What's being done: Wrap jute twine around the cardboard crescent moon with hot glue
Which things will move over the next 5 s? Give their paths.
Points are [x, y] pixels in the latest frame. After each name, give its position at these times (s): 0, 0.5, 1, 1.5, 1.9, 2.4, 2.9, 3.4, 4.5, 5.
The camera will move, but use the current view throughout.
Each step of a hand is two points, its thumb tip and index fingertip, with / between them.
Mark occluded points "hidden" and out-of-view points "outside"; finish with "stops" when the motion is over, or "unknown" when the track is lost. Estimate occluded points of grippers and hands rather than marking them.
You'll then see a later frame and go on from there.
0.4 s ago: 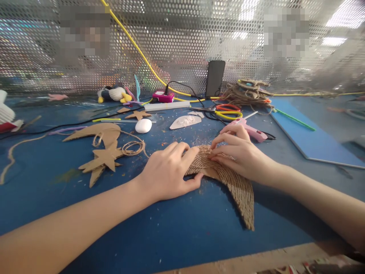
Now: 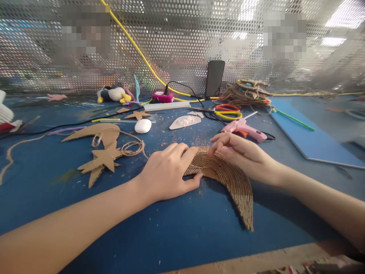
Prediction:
twine-wrapped cardboard crescent moon: [218, 165] [212, 156] [210, 153] [206, 150] [207, 150] [207, 150] [208, 151] [205, 153] stops
pink hot glue gun: [242, 127] [242, 127] [242, 127] [242, 127] [239, 127] [238, 124] [225, 125] [220, 131] stops
left hand: [198, 172]/[195, 153] [194, 165]/[190, 149] [189, 162]/[185, 148] [187, 164]/[189, 155] [186, 162]/[187, 163] [188, 156]/[186, 160] [188, 155]/[186, 159] stops
right hand: [222, 150]/[217, 155] [232, 135]/[234, 139] [223, 144]/[221, 137] [218, 164]/[210, 143] [234, 134]/[244, 133] [239, 129]/[250, 134] [228, 135]/[235, 135] [226, 143]/[230, 140] [227, 143]/[227, 140] [229, 141]/[226, 138]

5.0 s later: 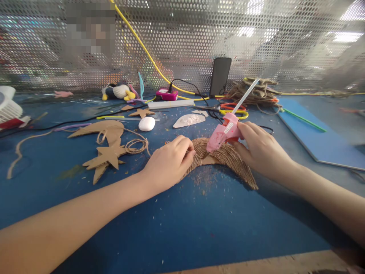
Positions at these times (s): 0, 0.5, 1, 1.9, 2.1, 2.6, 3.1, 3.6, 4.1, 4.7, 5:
twine-wrapped cardboard crescent moon: [210, 155] [211, 156] [207, 152] [213, 151] [214, 152] [215, 160] [215, 162] [213, 162] [213, 162] stops
pink hot glue gun: [225, 132] [226, 131] [229, 139] [237, 125] [237, 127] stops
left hand: [192, 151]/[190, 156] [191, 152]/[190, 156] [194, 155]/[191, 158] [190, 164]/[191, 149] [190, 165]/[192, 148] [193, 168]/[203, 149] [193, 162]/[201, 156] [198, 163]/[200, 166] [199, 165]/[200, 167] [202, 168]/[198, 170] [202, 168]/[198, 170]
right hand: [235, 141]/[232, 137] [237, 139]/[231, 132] [242, 141]/[228, 127] [238, 132]/[250, 113] [237, 134]/[248, 117] [225, 160]/[211, 149] [225, 162]/[211, 155] [224, 167]/[208, 161] [224, 170]/[207, 163] stops

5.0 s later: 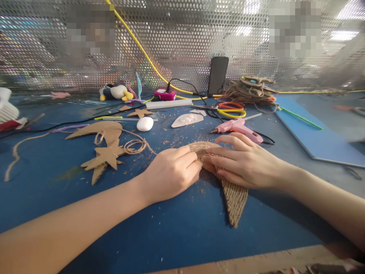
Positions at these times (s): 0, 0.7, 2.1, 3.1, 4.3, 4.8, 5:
twine-wrapped cardboard crescent moon: [210, 158] [210, 157] [212, 155] stops
pink hot glue gun: [236, 126] [236, 126] [236, 126] [236, 126] [236, 126] [234, 118] [228, 128]
left hand: [200, 167]/[196, 169] [200, 168]/[196, 168] [199, 168]/[196, 169] [194, 160]/[195, 162] stops
right hand: [220, 170]/[208, 163] [219, 172]/[206, 161] [224, 168]/[224, 170] [217, 175]/[223, 152] [235, 134]/[245, 135] [238, 129]/[243, 127] [231, 141]/[239, 136]

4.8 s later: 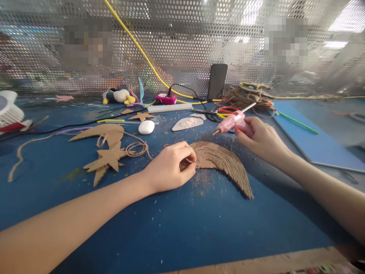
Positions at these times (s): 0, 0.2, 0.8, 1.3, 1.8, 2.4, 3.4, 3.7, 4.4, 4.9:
twine-wrapped cardboard crescent moon: [213, 155] [213, 156] [213, 160] [213, 160] [215, 159] [208, 152] [211, 153] [210, 153] [211, 153] [210, 145]
pink hot glue gun: [233, 123] [227, 132] [223, 140] [222, 139] [225, 139] [234, 150] [237, 128] stops
left hand: [191, 165]/[193, 167] [191, 164]/[193, 166] [190, 163]/[193, 166] [190, 163]/[193, 166] [190, 163]/[193, 165] [190, 170]/[193, 166] [196, 167]/[201, 166] [196, 169]/[201, 168] [203, 177]/[199, 171] [204, 189]/[210, 183]
right hand: [237, 133]/[241, 131] [230, 144]/[238, 140] [231, 148]/[240, 148] [230, 147]/[239, 148] [235, 144]/[239, 148] [237, 143]/[231, 131] [221, 160]/[214, 145] [221, 160]/[213, 147] [217, 166]/[215, 142] [219, 160]/[224, 133]

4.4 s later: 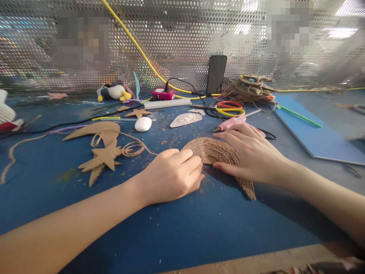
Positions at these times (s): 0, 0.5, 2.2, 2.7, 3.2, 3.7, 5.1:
twine-wrapped cardboard crescent moon: [210, 149] [209, 142] [173, 125] [170, 123] [165, 118] stops
scissors with red and yellow handles: [226, 109] [226, 109] [226, 109] [220, 108] [234, 122] [259, 147] [250, 158]
left hand: [202, 174]/[198, 168] [203, 187]/[209, 180] [189, 136]/[180, 127] [182, 135]/[178, 129] [183, 134]/[177, 128] [184, 133]/[179, 127] [187, 137]/[186, 130]
right hand: [216, 163]/[214, 138] [219, 157]/[224, 129] [231, 117]/[230, 129] [216, 111]/[217, 106] unknown

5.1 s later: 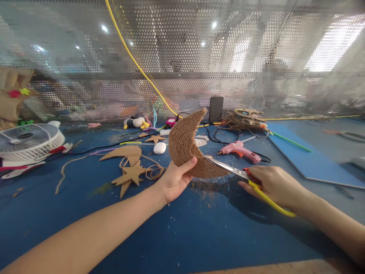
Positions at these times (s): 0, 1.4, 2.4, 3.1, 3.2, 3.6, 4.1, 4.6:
twine-wrapped cardboard crescent moon: [184, 146] [191, 155] [222, 195] [198, 186] stops
scissors with red and yellow handles: [249, 177] hidden [234, 133] stops
left hand: [198, 159]/[196, 154] [195, 156]/[196, 154] [197, 172]/[204, 171] [190, 155]/[192, 155] [191, 155]/[192, 156] [191, 155]/[193, 156] [192, 159]/[193, 166] [189, 158]/[191, 167]

